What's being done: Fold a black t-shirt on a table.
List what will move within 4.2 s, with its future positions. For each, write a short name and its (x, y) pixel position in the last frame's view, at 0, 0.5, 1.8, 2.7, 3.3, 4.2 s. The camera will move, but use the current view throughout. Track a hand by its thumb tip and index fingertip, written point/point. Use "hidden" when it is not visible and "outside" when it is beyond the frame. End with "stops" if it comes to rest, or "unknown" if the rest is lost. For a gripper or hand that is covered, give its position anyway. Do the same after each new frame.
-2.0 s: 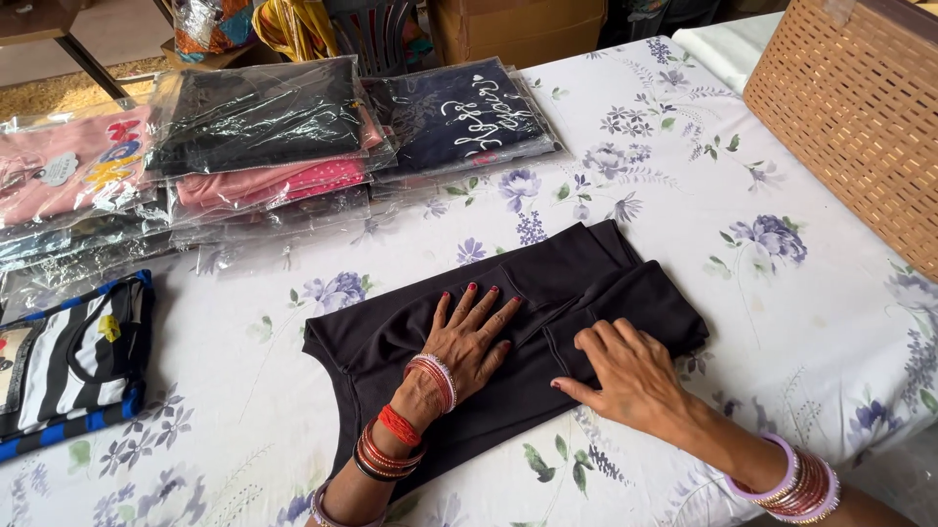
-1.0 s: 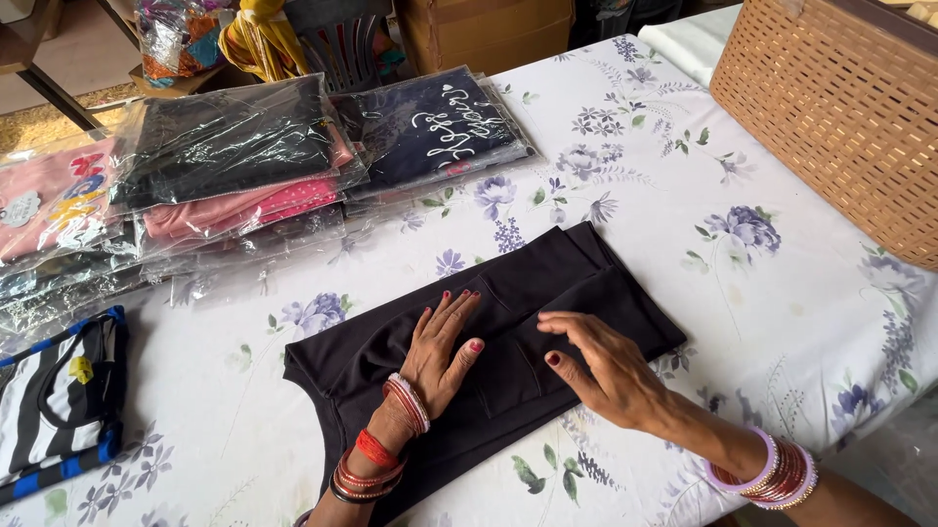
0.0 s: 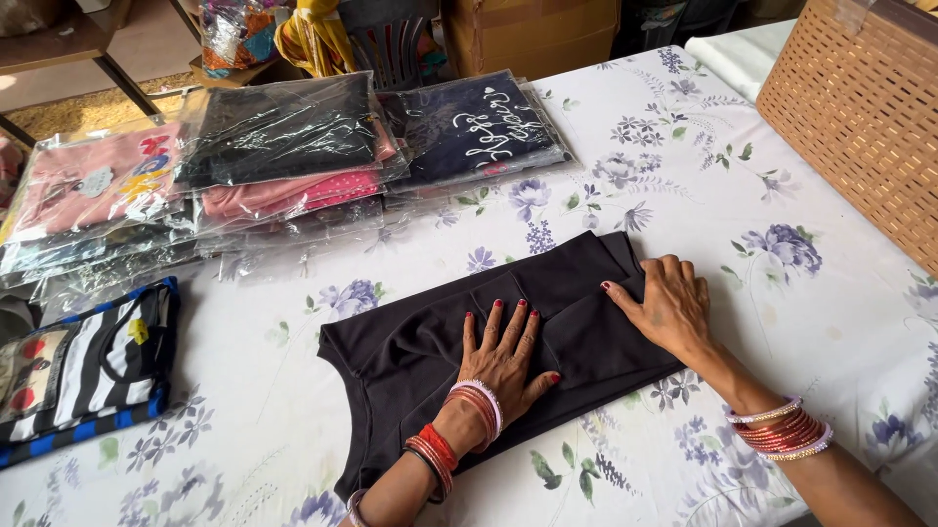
black t-shirt: (498, 351) (498, 360) (427, 375) (441, 377) (443, 378) (416, 420)
left hand: (559, 374)/(532, 311) (522, 325)/(501, 295) outside/(296, 459) (409, 350)/(365, 317) (406, 399)/(408, 403) (408, 444)/(426, 440)
right hand: (610, 291)/(649, 268) (611, 271)/(615, 268) (378, 396)/(365, 351) (451, 321)/(456, 273) (463, 350)/(490, 287) (483, 407)/(431, 421)

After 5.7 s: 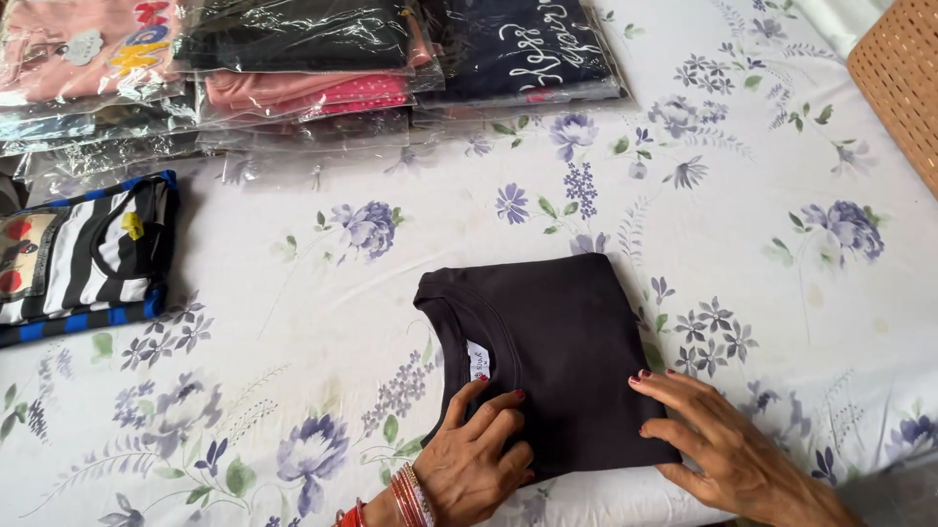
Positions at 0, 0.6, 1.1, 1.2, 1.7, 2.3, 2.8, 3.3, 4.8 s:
black t-shirt: (545, 363) (558, 363) (562, 370) (562, 370) (558, 363) (560, 347) (573, 349) (334, 304) (52, 205)
left hand: (527, 478)/(522, 455) (580, 426)/(566, 380) (575, 411)/(557, 332) (555, 390)/(536, 315) (494, 392)/(460, 365) (482, 340)/(476, 357) (491, 339)/(476, 316) (233, 305)/(241, 264) outside
right hand: (658, 468)/(648, 435) (655, 444)/(638, 376) (570, 366)/(568, 298) (575, 359)/(571, 296) (621, 326)/(625, 271) (628, 338)/(627, 278) (624, 335)/(610, 266) (383, 284)/(359, 204) (134, 203)/(152, 152)

